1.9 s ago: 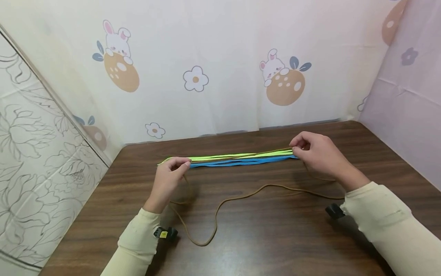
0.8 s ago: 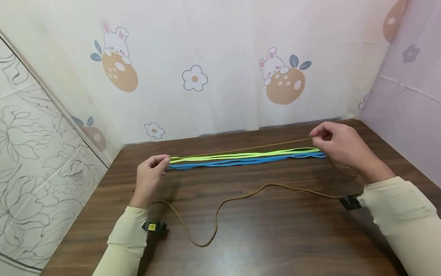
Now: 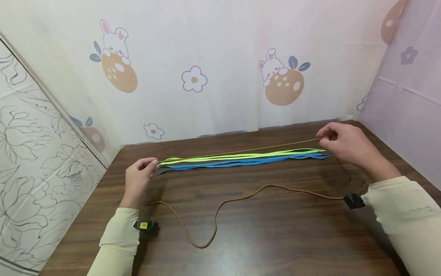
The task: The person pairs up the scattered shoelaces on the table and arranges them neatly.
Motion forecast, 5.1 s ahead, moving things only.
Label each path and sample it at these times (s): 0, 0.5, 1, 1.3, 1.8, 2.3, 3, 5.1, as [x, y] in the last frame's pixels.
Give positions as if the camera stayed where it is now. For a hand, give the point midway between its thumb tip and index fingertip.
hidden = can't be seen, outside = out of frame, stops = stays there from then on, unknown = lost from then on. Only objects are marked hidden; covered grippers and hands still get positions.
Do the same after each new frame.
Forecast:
brown shoelace: [241, 150] [242, 152] [243, 152] [244, 153] [244, 158] [245, 159] [245, 160] [247, 168]
left hand: [162, 161] [157, 163] [155, 164] [153, 165] [151, 168] [148, 169] [146, 170] [144, 166]
right hand: [329, 139] [336, 138] [344, 138] [348, 139] [353, 143] [358, 144] [364, 144] [360, 147]

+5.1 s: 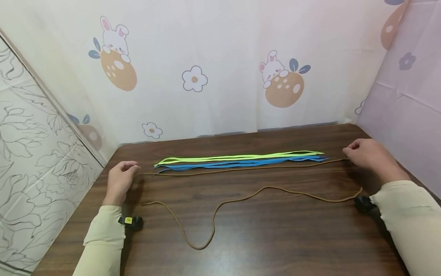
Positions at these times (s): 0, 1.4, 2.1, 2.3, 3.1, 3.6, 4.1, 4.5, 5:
left hand: [142, 166] [185, 173] [202, 184] [206, 187] [220, 196] [225, 205] [226, 210] [226, 213] [222, 212]
right hand: [358, 150] [314, 154] [290, 172] [285, 178] [285, 187] [286, 190] [292, 190] [293, 195] [295, 192]

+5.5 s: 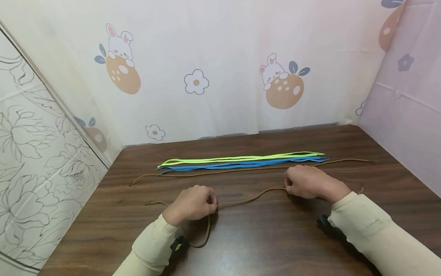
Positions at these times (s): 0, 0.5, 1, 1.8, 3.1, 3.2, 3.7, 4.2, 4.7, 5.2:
brown shoelace: [240, 202] [242, 189] [240, 179] [239, 170] [239, 161] [239, 161] [239, 161] [240, 159] [242, 159] [245, 160]
left hand: [220, 207] [215, 195] [205, 190] [191, 182] [174, 173] [173, 173] [170, 174] [167, 173] [165, 173] [160, 173]
right hand: [297, 189] [293, 180] [293, 172] [299, 162] [311, 149] [312, 149] [317, 146] [326, 143] [337, 140] [347, 140]

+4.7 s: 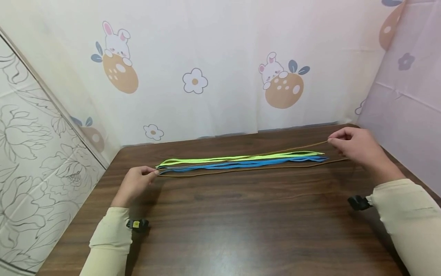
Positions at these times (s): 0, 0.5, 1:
right hand: [337, 140] [347, 139] unknown

